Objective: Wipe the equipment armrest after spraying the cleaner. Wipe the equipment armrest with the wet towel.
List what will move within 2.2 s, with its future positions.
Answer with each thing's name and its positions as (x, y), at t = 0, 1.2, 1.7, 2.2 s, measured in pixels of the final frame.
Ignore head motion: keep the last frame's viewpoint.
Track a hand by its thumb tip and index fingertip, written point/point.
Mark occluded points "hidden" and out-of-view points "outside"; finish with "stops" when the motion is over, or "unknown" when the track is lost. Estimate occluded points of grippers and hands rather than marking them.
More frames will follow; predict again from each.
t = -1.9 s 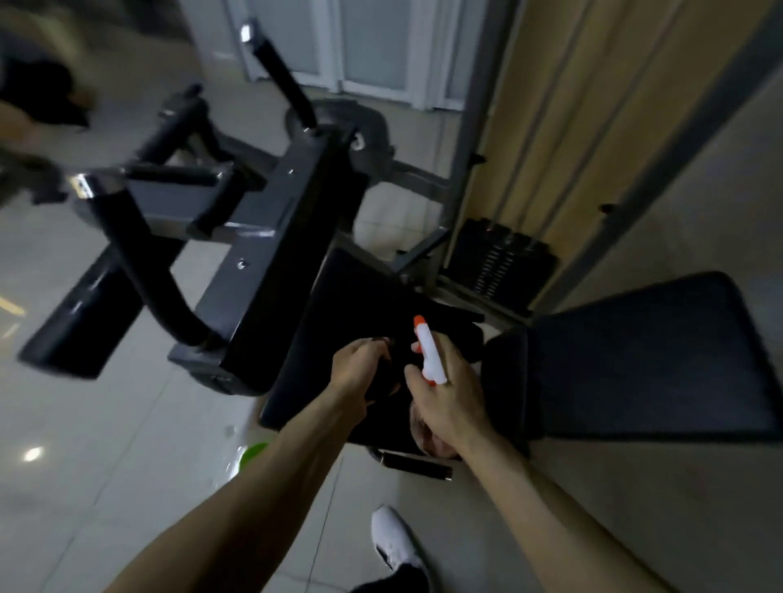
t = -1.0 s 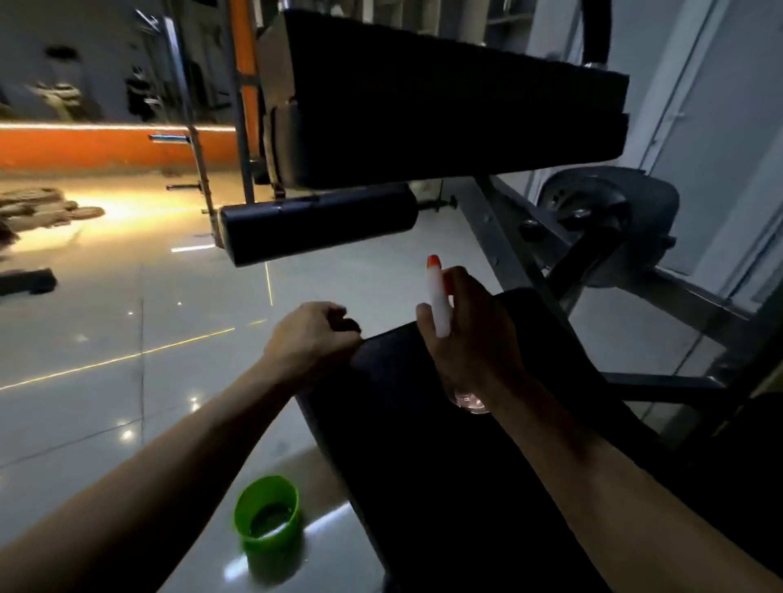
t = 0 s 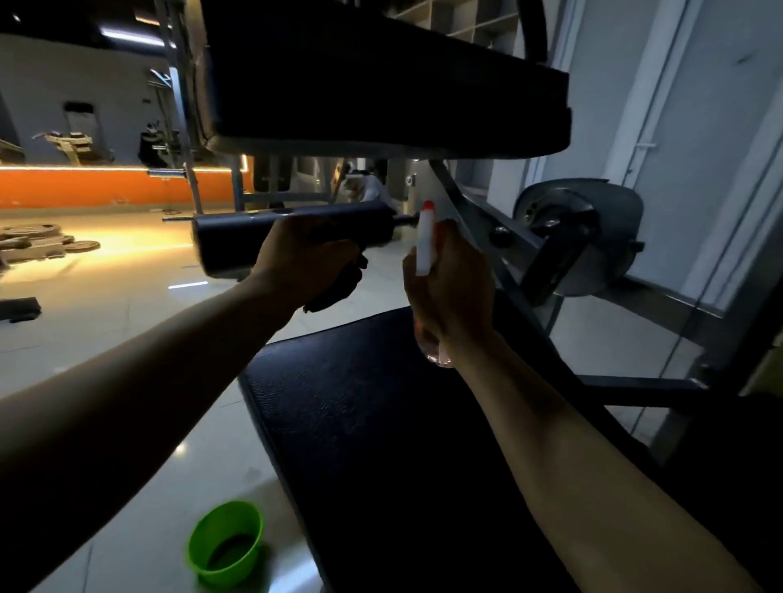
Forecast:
clear spray bottle with white and red nozzle: (429, 287) outside outside outside
dark brown towel: (336, 285) outside outside (79, 463)
left hand: (350, 248)/(353, 240) (53, 579)/(56, 584) outside (102, 455)/(89, 440)
right hand: (424, 220)/(416, 239) (94, 527)/(110, 537) outside (81, 401)/(68, 447)

